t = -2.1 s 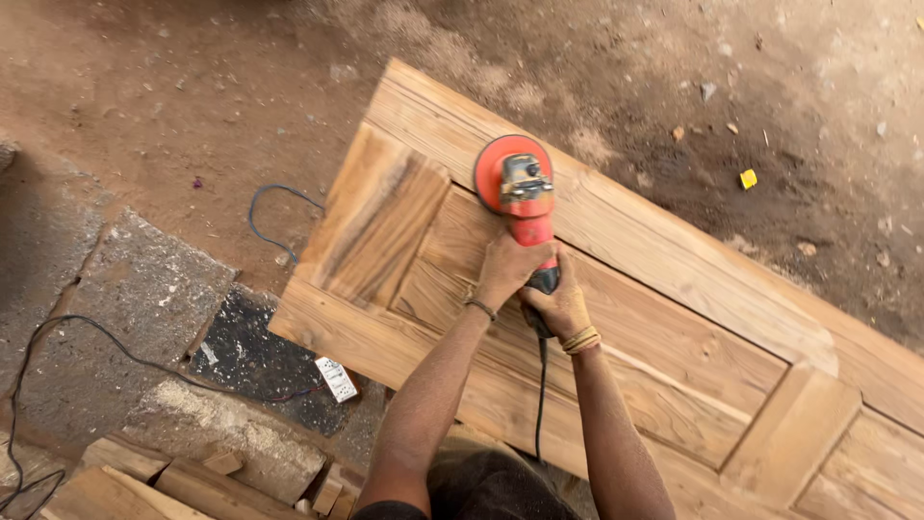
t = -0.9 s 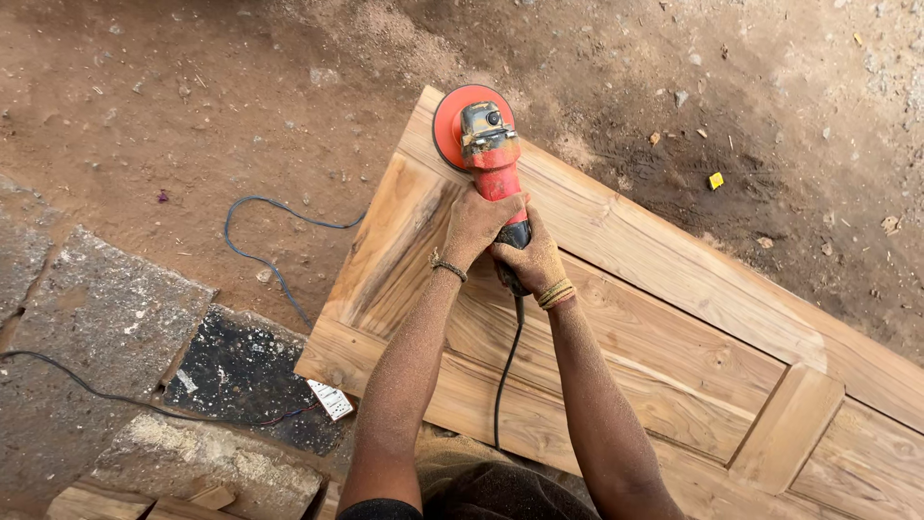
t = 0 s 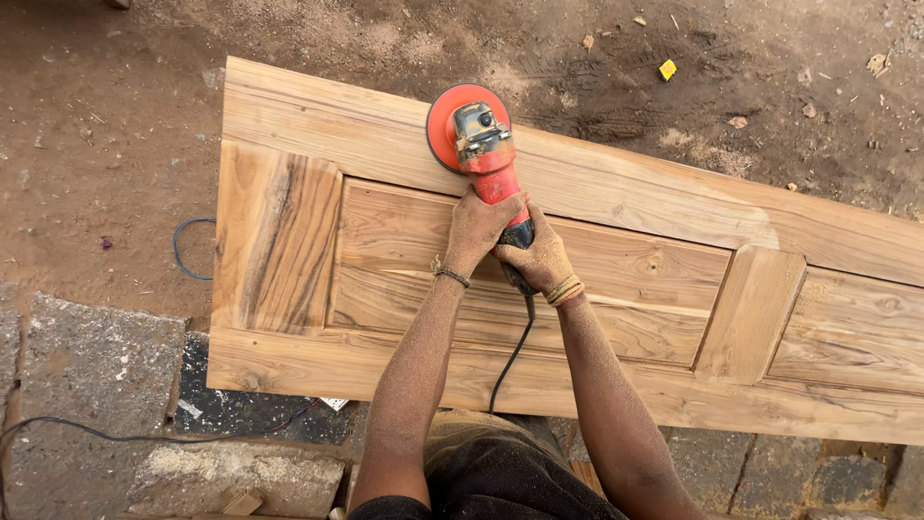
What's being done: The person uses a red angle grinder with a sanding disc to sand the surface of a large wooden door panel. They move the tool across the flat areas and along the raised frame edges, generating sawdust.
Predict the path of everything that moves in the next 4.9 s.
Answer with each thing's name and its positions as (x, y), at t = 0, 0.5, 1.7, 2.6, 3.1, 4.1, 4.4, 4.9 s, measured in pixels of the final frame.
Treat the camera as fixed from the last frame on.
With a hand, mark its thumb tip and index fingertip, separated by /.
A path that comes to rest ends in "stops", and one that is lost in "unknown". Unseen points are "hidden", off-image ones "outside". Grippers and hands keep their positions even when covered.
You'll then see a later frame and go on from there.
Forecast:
red angle grinder with sanding disc: (487, 156) (588, 174) (822, 242) (578, 191) (365, 141) (332, 292) (336, 217) (367, 137)
left hand: (524, 200)/(492, 192) (625, 215)/(585, 204) (827, 286)/(778, 262) (604, 243)/(578, 221) (417, 172)/(384, 174) (381, 291)/(378, 294) (389, 221)/(390, 230) (426, 154)/(400, 157)
right hand: (491, 249)/(519, 200) (585, 260)/(609, 215) (797, 299)/(800, 281) (561, 278)/(579, 243) (408, 231)/(419, 180) (404, 339)/(389, 280) (413, 275)/(405, 222) (424, 219)/(425, 184)

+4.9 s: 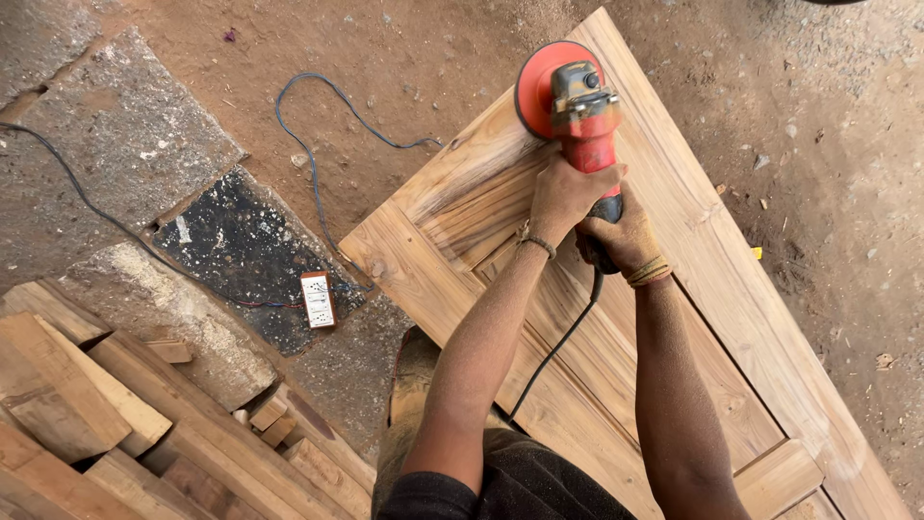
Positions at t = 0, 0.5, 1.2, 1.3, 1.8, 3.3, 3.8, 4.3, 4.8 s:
red angle grinder with sanding disc: (583, 120) (463, 193) (497, 198) (555, 154) (535, 192) (561, 206) (460, 254) (424, 295) (603, 166)
left hand: (625, 171)/(576, 154) (513, 231)/(473, 219) (551, 243)/(516, 231) (599, 212)/(559, 197) (579, 244)/(535, 219) (605, 262)/(558, 237) (512, 296)/(481, 283) (481, 327)/(460, 315) (641, 223)/(591, 195)
right hand: (580, 219)/(593, 192) (487, 285)/(499, 240) (526, 291)/(538, 242) (568, 257)/(588, 208) (544, 288)/(558, 257) (568, 305)/(581, 269) (486, 344)/(502, 295) (471, 380)/(479, 321) (591, 264)/(606, 236)

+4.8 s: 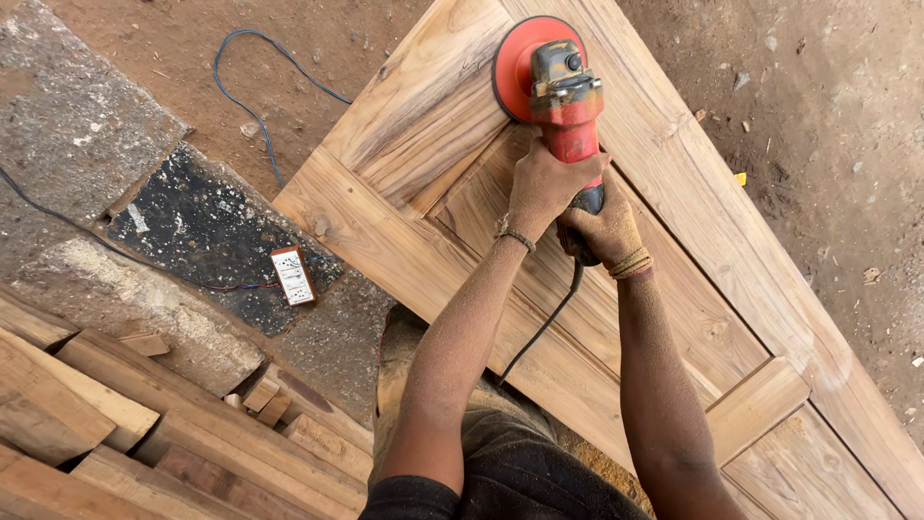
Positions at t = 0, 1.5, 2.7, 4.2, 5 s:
red angle grinder with sanding disc: (564, 104) (418, 242) (409, 252) (571, 266) (517, 171)
left hand: (607, 159)/(556, 137) (471, 280)/(443, 272) (463, 297)/(441, 287) (574, 329)/(549, 291) (535, 231)/(502, 206)
right hand: (561, 208)/(574, 178) (455, 333)/(467, 280) (451, 341)/(461, 291) (522, 359)/(560, 321) (490, 271)/(529, 224)

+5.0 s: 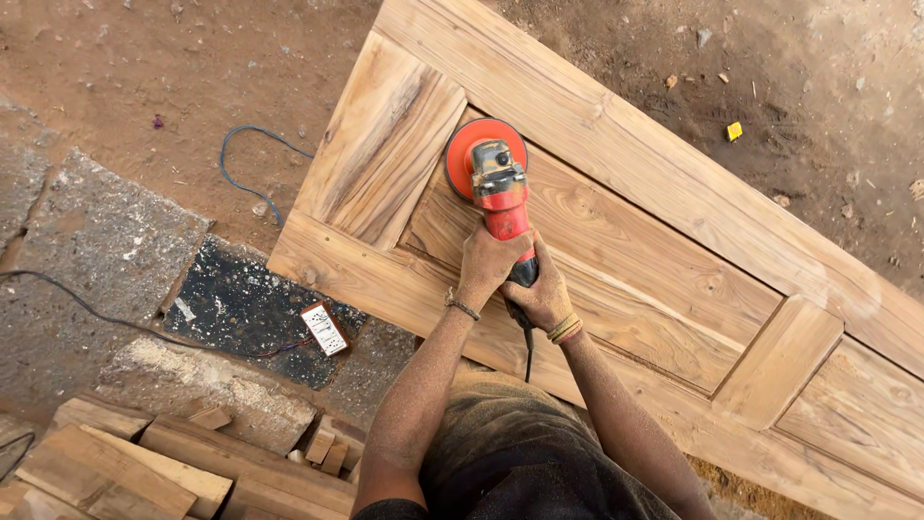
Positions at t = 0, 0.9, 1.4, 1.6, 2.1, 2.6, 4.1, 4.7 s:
red angle grinder with sanding disc: (500, 188) (603, 257) (694, 295) (707, 306) (705, 310) (718, 313) (609, 223) (453, 171)
left hand: (532, 234)/(501, 220) (630, 304)/(602, 283) (706, 345)/(673, 316) (714, 354)/(683, 322) (716, 354)/(690, 331) (732, 359)/(702, 334) (632, 276)/(596, 252) (489, 217)/(468, 213)
right hand: (501, 282)/(529, 227) (593, 337)/(618, 294) (667, 365)/(687, 333) (677, 373)/(701, 341) (677, 378)/(697, 347) (694, 380)/(710, 345) (587, 307)/(613, 272) (472, 267)/(494, 218)

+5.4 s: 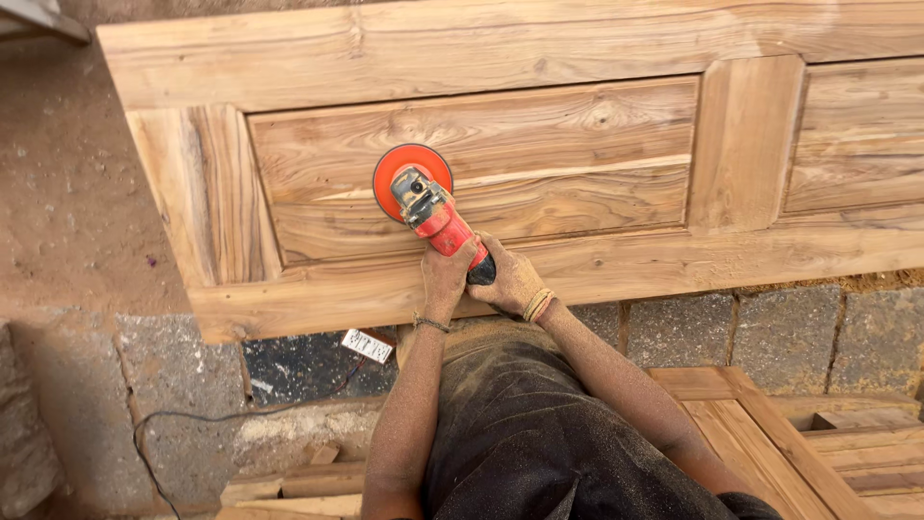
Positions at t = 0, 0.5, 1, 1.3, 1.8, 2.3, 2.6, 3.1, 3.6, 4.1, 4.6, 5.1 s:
red angle grinder with sanding disc: (429, 211) (598, 180) (658, 176) (503, 189) (374, 193) (357, 216) (356, 209) (348, 217) (428, 213) (513, 207) (640, 178) (640, 174)
left hand: (475, 239)/(454, 226) (629, 226)/(611, 221) (672, 233)/(644, 220) (533, 236)/(506, 221) (409, 225)/(394, 213) (393, 246)/(383, 241) (398, 240)/(386, 235) (389, 244)/(381, 242) (467, 254)/(449, 243) (551, 250)/(524, 235) (672, 226)/(637, 214) (675, 223)/(644, 206)
right hand: (466, 287)/(477, 238) (601, 265)/(625, 220) (625, 262)/(651, 234) (502, 274)/(525, 234) (406, 273)/(421, 221) (396, 299)/(408, 244) (389, 293)/(403, 237) (392, 296)/(402, 239) (454, 303)/(475, 251) (527, 294)/(551, 246) (630, 267)/(658, 233) (630, 262)/(656, 231)

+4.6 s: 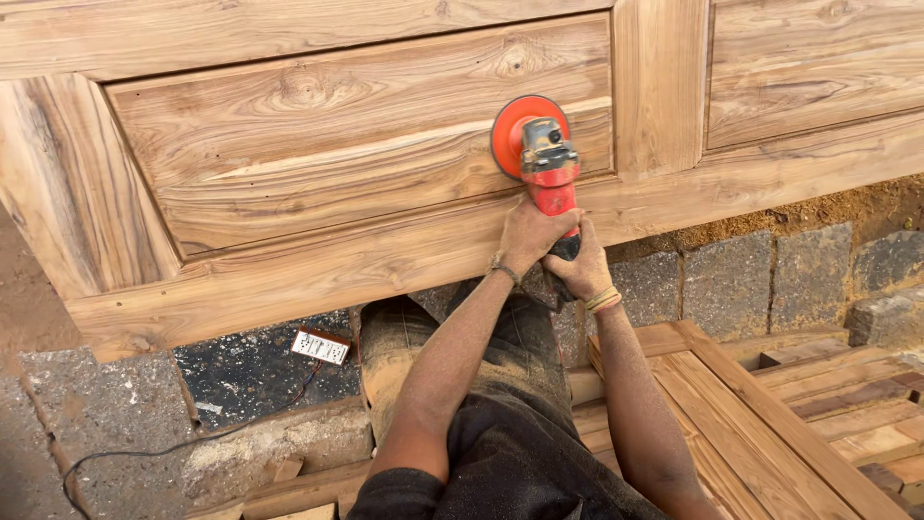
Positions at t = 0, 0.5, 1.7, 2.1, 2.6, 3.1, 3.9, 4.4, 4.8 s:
red angle grinder with sanding disc: (549, 165) (548, 161) (385, 270) (410, 268) (314, 219) (320, 235) (364, 239) (482, 230) (610, 227)
left hand: (580, 213)/(550, 201) (581, 211)/(555, 193) (437, 306)/(404, 271) (453, 307)/(432, 283) (363, 264)/(340, 251) (364, 277)/(344, 265) (410, 278)/(385, 262) (523, 273)/(496, 254) (640, 274)/(604, 252)
right hand: (543, 257)/(571, 220) (543, 252)/(569, 219) (423, 356)/(436, 277) (435, 357)/(449, 291) (343, 324)/(362, 252) (345, 335)/(362, 261) (388, 333)/(411, 261) (498, 322)/(519, 257) (603, 311)/(629, 262)

